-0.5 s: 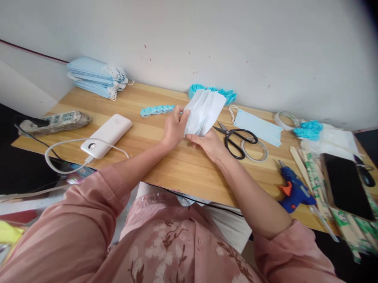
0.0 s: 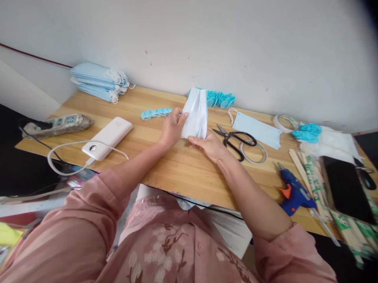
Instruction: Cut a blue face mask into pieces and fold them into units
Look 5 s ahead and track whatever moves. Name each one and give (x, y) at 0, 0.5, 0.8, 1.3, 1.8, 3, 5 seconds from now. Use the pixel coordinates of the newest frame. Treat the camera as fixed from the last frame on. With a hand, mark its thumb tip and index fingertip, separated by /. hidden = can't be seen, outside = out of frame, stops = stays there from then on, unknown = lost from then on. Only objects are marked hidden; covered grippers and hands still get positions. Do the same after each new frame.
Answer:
blue and white face mask sheet: (196, 115) (205, 123) (196, 132) (200, 135) (194, 129) (216, 111) (207, 124)
left hand: (187, 113)/(182, 119) (194, 116)/(189, 123) (193, 113)/(189, 118) (192, 114)/(187, 124) (182, 107)/(179, 118) (201, 120)/(191, 126) (204, 148)/(201, 140)
right hand: (188, 138)/(188, 132) (215, 117)/(213, 123) (208, 120)/(208, 130) (226, 115)/(226, 133) (212, 120)/(207, 131) (237, 111)/(231, 128) (225, 114)/(223, 117)

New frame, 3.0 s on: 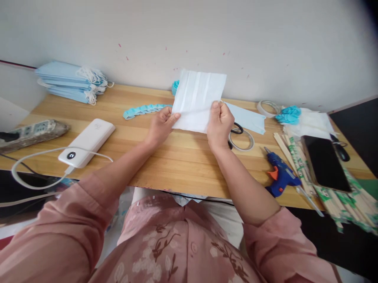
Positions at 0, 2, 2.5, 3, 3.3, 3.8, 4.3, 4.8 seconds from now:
blue and white face mask sheet: (198, 101) (191, 115) (175, 115) (182, 118) (181, 117) (185, 111) (186, 122) (186, 122)
left hand: (184, 112)/(175, 120) (191, 140)/(187, 133) (175, 113)/(175, 109) (172, 105)/(169, 119) (168, 104)/(164, 117) (173, 111)/(175, 109) (167, 114)/(169, 115) (172, 109)/(171, 119)
right hand: (218, 99)/(215, 117) (207, 103)/(206, 107) (209, 98)/(190, 114) (198, 109)/(206, 124) (198, 109)/(205, 124) (201, 107)/(203, 118) (204, 113)/(204, 115) (206, 107)/(202, 116)

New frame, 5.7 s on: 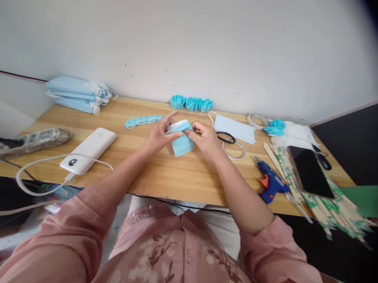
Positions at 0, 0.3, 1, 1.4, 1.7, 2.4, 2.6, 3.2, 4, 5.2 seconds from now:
blue and white face mask sheet: (181, 138) (179, 134) (186, 142) (190, 135) (191, 132) (191, 131) (193, 129) (190, 130) (179, 118) (182, 121)
left hand: (184, 134)/(180, 116) (180, 128)/(179, 130) (185, 140)/(177, 145) (185, 137)/(180, 142) (183, 131)/(176, 140) (183, 133)/(181, 133) (184, 130)/(184, 133) (181, 128)/(184, 131) (177, 124)/(177, 123) (175, 122)/(174, 124)
right hand: (184, 131)/(186, 135) (183, 131)/(183, 128) (187, 127)/(186, 132) (202, 116)/(201, 121) (209, 115)/(207, 120) (209, 116)/(207, 119) (210, 114)/(209, 118) (207, 114)/(206, 119) (184, 126)/(181, 129) (197, 120)/(197, 112)

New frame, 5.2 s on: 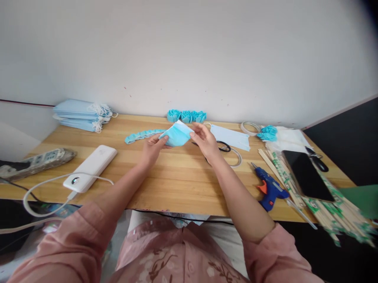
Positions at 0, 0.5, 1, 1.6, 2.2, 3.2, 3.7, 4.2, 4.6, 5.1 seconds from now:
blue and white face mask sheet: (177, 134) (185, 142) (187, 139) (189, 143) (188, 146) (186, 126) (182, 126) (179, 129) (192, 150) (191, 139)
left hand: (171, 136)/(171, 138) (178, 144)/(176, 147) (174, 138)/(174, 143) (180, 142)/(175, 148) (179, 145)/(179, 138) (183, 117)/(182, 119) (178, 113)/(179, 120) (177, 117)/(176, 124) (199, 135)/(196, 138) (194, 128)/(191, 132)
right hand: (190, 133)/(191, 125) (190, 137)/(186, 127) (201, 126)/(201, 138) (204, 127)/(204, 136) (196, 131)/(196, 138) (183, 138)/(184, 142) (181, 142)/(186, 150) (191, 134)/(188, 127) (197, 130)/(197, 133) (207, 124)/(202, 122)

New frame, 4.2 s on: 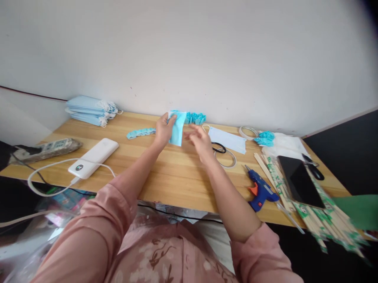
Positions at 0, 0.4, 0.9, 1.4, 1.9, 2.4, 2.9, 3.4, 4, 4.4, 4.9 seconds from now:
blue and white face mask sheet: (177, 127) (188, 147) (187, 137) (180, 127) (177, 129) (179, 128) (177, 129) (182, 134) (189, 140) (194, 144) (186, 133)
left hand: (175, 116)/(174, 122) (195, 134)/(193, 137) (190, 127)/(187, 131) (174, 116)/(175, 121) (174, 115)/(174, 125) (177, 114)/(177, 123) (175, 114)/(174, 125) (179, 121)/(178, 129) (189, 126)/(187, 133) (200, 133)/(196, 135) (185, 124)/(185, 128)
right hand: (188, 133)/(186, 127) (192, 129)/(193, 132) (202, 123)/(198, 122) (178, 141)/(182, 146) (175, 143)/(180, 151) (178, 142)/(182, 148) (174, 145)/(178, 151) (197, 127)/(188, 133) (199, 127)/(199, 139) (202, 124)/(206, 137) (187, 128)/(193, 142)

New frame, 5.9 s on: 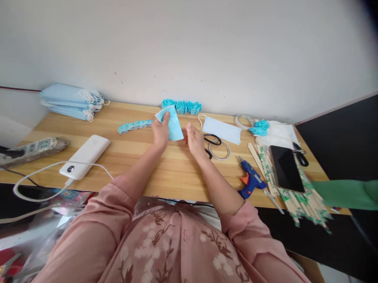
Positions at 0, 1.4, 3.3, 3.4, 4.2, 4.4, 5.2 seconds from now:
blue and white face mask sheet: (172, 123) (182, 132) (155, 116) (154, 115) (153, 113) (153, 113) (158, 114)
large black-handled scissors: (210, 141) (210, 141) (175, 141) stops
left hand: (168, 112)/(169, 117) (184, 119)/(182, 124) (148, 103)/(154, 109) (147, 102)/(151, 108) (145, 99)/(148, 105) (145, 99)/(149, 105) (152, 102)/(154, 108)
right hand: (189, 123)/(185, 137) (197, 119)/(193, 125) (178, 133)/(166, 136) (177, 138)/(165, 141) (173, 137)/(165, 141) (173, 137)/(165, 140) (175, 136)/(165, 137)

